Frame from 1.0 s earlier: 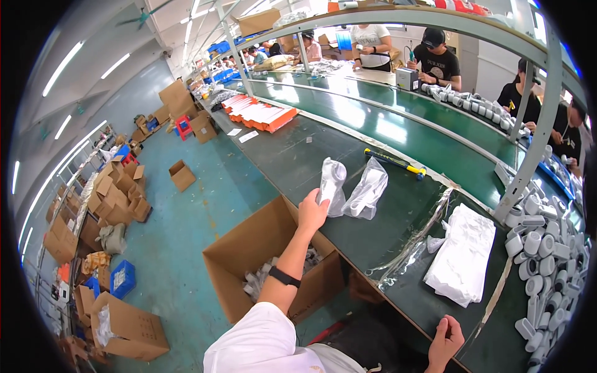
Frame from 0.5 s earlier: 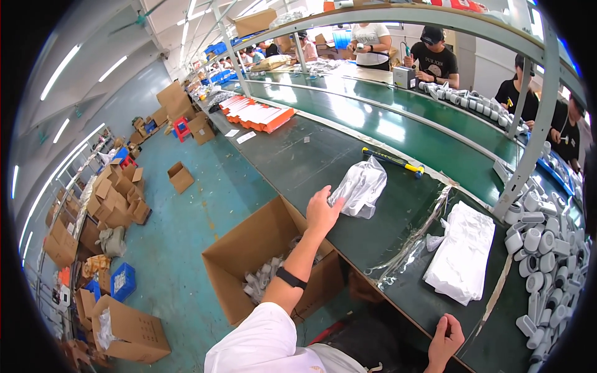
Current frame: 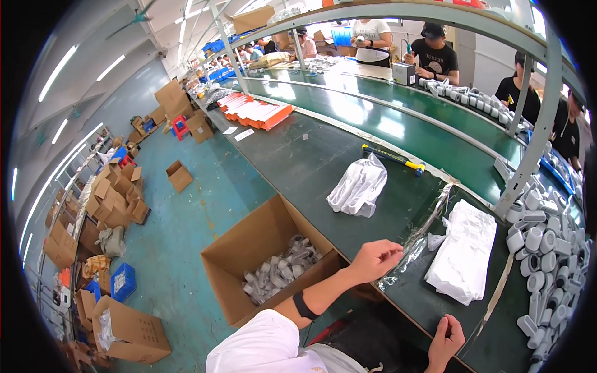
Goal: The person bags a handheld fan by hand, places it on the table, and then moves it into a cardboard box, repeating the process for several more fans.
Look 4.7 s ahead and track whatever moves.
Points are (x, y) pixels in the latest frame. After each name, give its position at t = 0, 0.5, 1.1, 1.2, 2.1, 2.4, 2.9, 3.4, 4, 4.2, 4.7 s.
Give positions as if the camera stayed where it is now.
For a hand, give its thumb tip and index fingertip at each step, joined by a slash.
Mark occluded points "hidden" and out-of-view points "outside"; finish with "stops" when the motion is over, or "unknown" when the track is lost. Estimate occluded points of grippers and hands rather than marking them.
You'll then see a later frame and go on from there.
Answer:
left hand: (398, 255)/(399, 249) (403, 260)/(402, 254) (398, 260)/(399, 256) (391, 266)/(392, 264) (326, 353)/(324, 350) (329, 354)/(334, 348) (345, 355)/(355, 346) (353, 360)/(353, 354) (352, 355)/(348, 353) (350, 352)/(346, 352) (348, 345)/(348, 344)

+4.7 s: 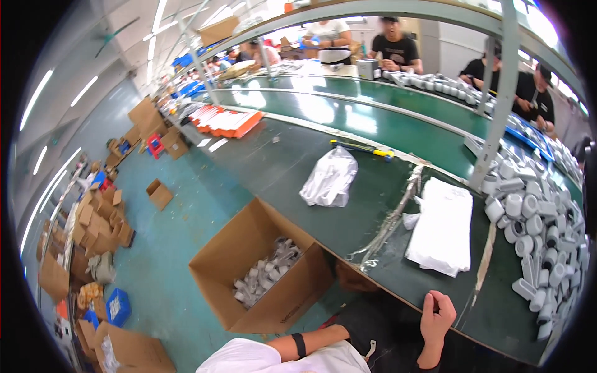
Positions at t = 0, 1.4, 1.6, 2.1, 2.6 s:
left hand: (346, 339)/(346, 338) (345, 332)/(343, 328) (340, 333)/(338, 331) (351, 326)/(347, 327) (350, 335)/(347, 333)
right hand: (427, 295)/(430, 294) outside outside outside outside

